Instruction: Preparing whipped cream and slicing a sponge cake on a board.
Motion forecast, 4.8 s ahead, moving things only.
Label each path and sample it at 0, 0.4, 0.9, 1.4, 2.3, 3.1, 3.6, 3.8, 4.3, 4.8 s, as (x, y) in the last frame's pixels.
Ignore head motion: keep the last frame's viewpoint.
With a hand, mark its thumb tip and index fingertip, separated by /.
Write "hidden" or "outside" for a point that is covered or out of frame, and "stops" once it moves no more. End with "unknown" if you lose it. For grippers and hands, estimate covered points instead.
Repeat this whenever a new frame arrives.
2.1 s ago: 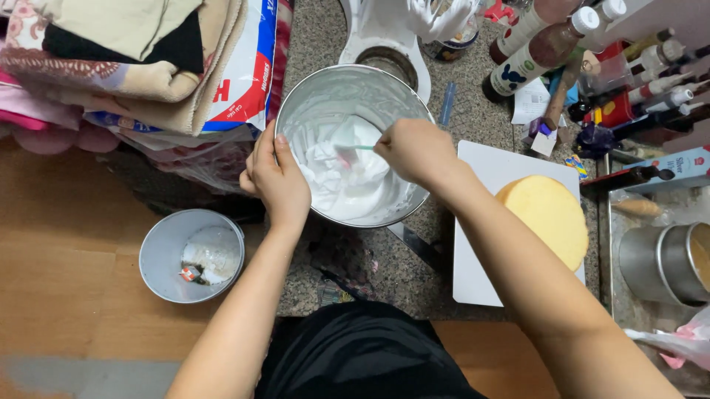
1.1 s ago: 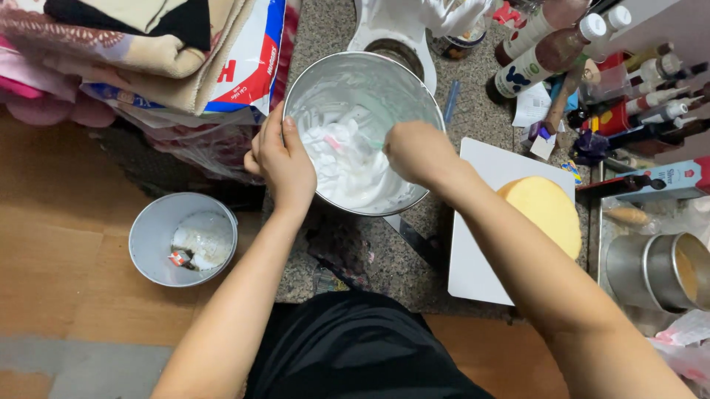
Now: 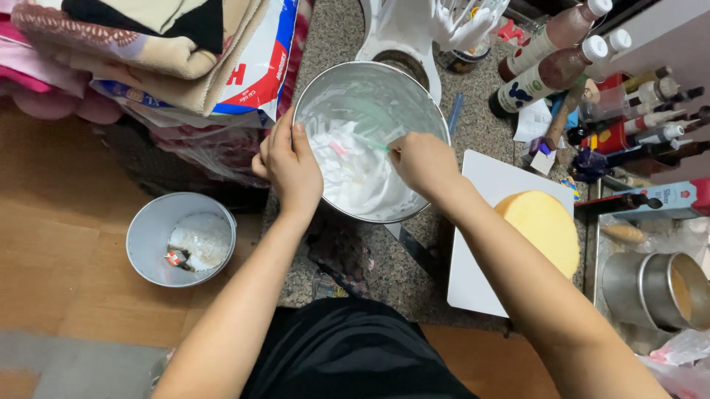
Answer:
steel mixing bowl: (371, 142) (371, 142) (372, 141) (375, 148) (377, 151) (372, 149) (376, 170) (376, 170) (372, 173) (354, 157)
mint green spatula: (382, 146) (378, 147) (430, 142) (442, 132) (422, 147) (417, 159) (418, 144) (420, 151) (423, 147) (404, 147)
left hand: (300, 128)/(293, 109) (299, 127)/(293, 110) (299, 128)/(293, 110) (323, 214)/(306, 201) (315, 114)/(281, 77) (304, 162)/(280, 140) (297, 111)/(289, 99) (366, 91)/(366, 73) (407, 110)/(419, 113) (348, 75)/(365, 79)
right hand: (392, 153)/(391, 152) (392, 157)/(390, 151) (469, 167)/(462, 155) (474, 158)/(464, 140) (449, 148)/(450, 148) (448, 166)/(441, 157) (452, 157)/(431, 140) (456, 160)/(433, 144) (452, 161)/(437, 144) (431, 159)/(431, 159)

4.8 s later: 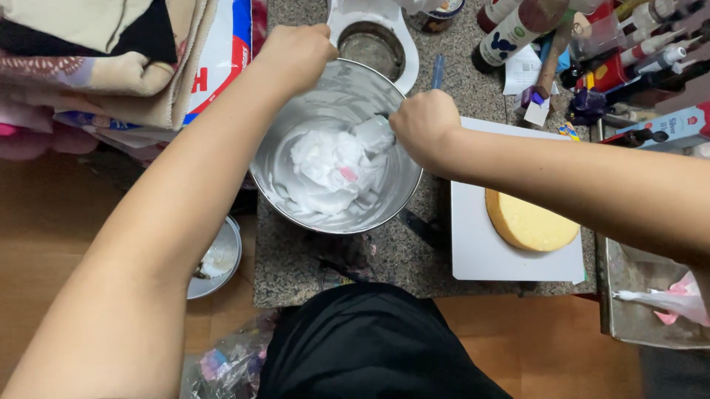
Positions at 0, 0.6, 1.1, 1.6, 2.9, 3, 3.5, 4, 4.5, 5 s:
steel mixing bowl: (336, 146) (346, 130) (351, 147) (352, 156) (347, 139) (344, 139) (344, 133) stops
mint green spatula: (385, 127) (406, 157) (402, 193) (407, 130) (400, 143) (393, 144) (393, 162) (397, 164) (394, 173) (423, 187)
left hand: (313, 61)/(332, 61) (266, 101)/(271, 87) (285, 181)/(251, 145) (277, 132)/(265, 127) (303, 198)/(277, 168) (303, 199)/(278, 168) (303, 194)/(278, 163) (303, 192)/(276, 160) (299, 190)/(277, 160) (289, 187)/(277, 154)
right hand: (415, 135)/(415, 135) (433, 150)/(432, 146) (425, 184)/(424, 184) (446, 126)/(453, 126) (438, 176)/(434, 154) (444, 182)/(431, 155) (436, 207)/(422, 175) (437, 204)/(428, 179) (437, 205)/(426, 183) (476, 225)/(446, 201)

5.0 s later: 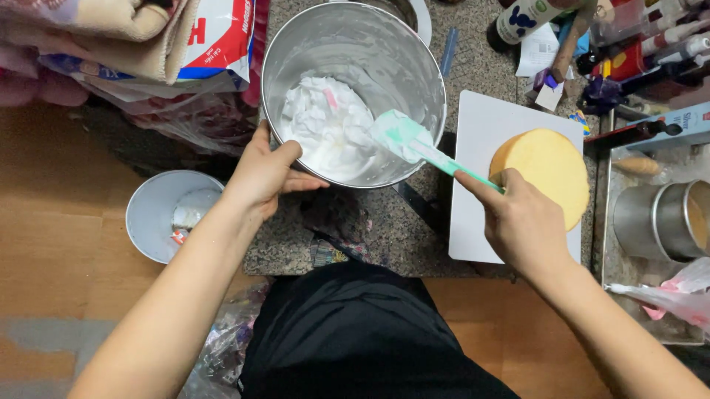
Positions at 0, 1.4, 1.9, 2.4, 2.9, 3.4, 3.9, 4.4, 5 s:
steel mixing bowl: (354, 95) (351, 98) (354, 102) (338, 105) (334, 104) (332, 98) (339, 97) (340, 98) (345, 101)
mint green spatula: (435, 157) (460, 184) (451, 157) (498, 139) (422, 80) (408, 150) (403, 92) (386, 141) (387, 140)
left hand: (296, 150)/(284, 115) (296, 153)/(283, 114) (301, 155)/(287, 115) (288, 153)/(272, 125) (288, 154)/(268, 123) (285, 148)/(262, 129) (274, 132)/(280, 132) (283, 147)/(279, 131) (281, 144)/(282, 128)
right hand: (486, 199)/(458, 173) (514, 212)/(499, 209) (492, 206)/(485, 182) (574, 178)/(562, 154) (464, 49)/(478, 48) (449, 127)/(449, 124) (442, 157)/(434, 121) (429, 187)/(415, 152) (426, 188)/(422, 162)

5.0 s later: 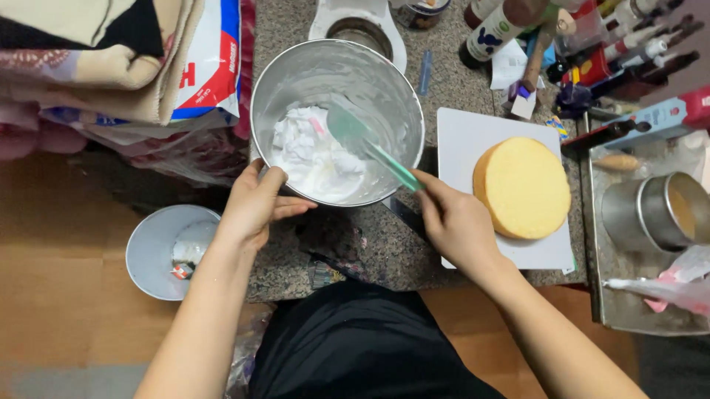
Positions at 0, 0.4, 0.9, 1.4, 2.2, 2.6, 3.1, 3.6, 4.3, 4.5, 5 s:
steel mixing bowl: (337, 123) (322, 120) hidden hidden (302, 121) stops
mint green spatula: (379, 155) (481, 134) outside (690, 196) hidden hidden hidden hidden hidden hidden (684, 187)
dark patterned cloth: (332, 241) (332, 241) hidden hidden (318, 227) (373, 241) (296, 241) (381, 248) (293, 239) (284, 239) (284, 239)
left hand: (282, 167)/(282, 153) (260, 178)/(266, 172) unknown
right hand: (420, 195)/(413, 172) (479, 217)/(474, 200) (676, 233)/(680, 231) (670, 213)/(694, 221) (630, 200)/(632, 196) (547, 206)/(542, 205) (538, 200)/(534, 203) (541, 202)/(538, 202) (420, 186)/(423, 160) (404, 172)/(408, 141) (412, 135)/(416, 93)

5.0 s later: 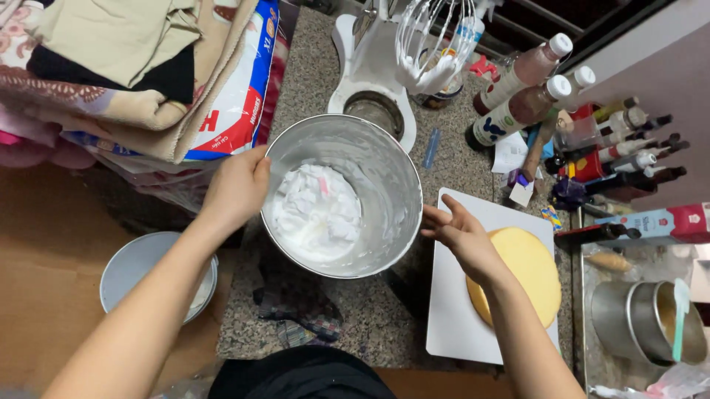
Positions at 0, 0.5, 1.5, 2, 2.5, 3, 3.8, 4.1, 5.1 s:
steel mixing bowl: (342, 196) (324, 196) (339, 197) (342, 200) (356, 205) (351, 205) (350, 204) (349, 202) (344, 201)
left hand: (267, 157)/(270, 148) (325, 118)/(331, 115) (294, 142)/(290, 143) (277, 158)/(278, 158) (281, 216)/(270, 205) (281, 238)/(252, 235) (277, 186)/(271, 175) (273, 184)/(272, 172) (268, 188)/(267, 175)
right hand: (442, 226)/(448, 188) (419, 173)/(394, 155) (378, 296)/(388, 266) (365, 315)/(378, 278) (371, 314)/(384, 277) (408, 349)/(386, 280) (462, 291)/(418, 268) (452, 278)/(420, 254) (391, 218)/(357, 221)

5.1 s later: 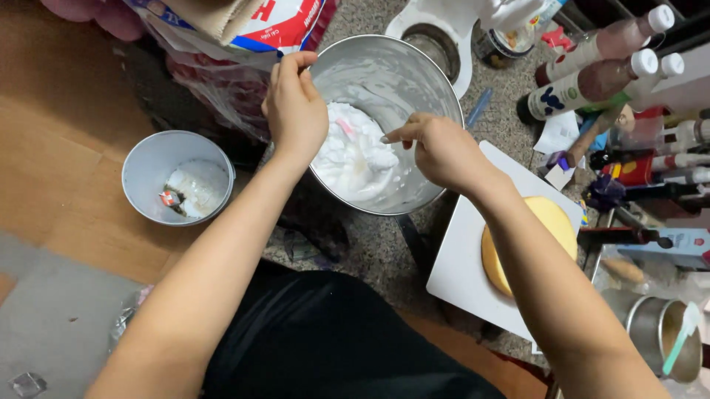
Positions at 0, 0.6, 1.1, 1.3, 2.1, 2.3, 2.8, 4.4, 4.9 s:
steel mixing bowl: (379, 124) (378, 131) (367, 148) (377, 138) (472, 42) (470, 38) (462, 50) (457, 64) (457, 64)
left hand: (307, 77)/(310, 62) (308, 72)/(308, 58) (303, 107)/(303, 68) (325, 61)/(321, 22) outside outside outside outside outside
right hand: (426, 150)/(388, 143) (487, 172)/(491, 118) (423, 222)/(512, 154) (448, 193)/(531, 147) (551, 59)/(625, 56) (518, 79)/(611, 67) (456, 71)/(539, 100) outside outside

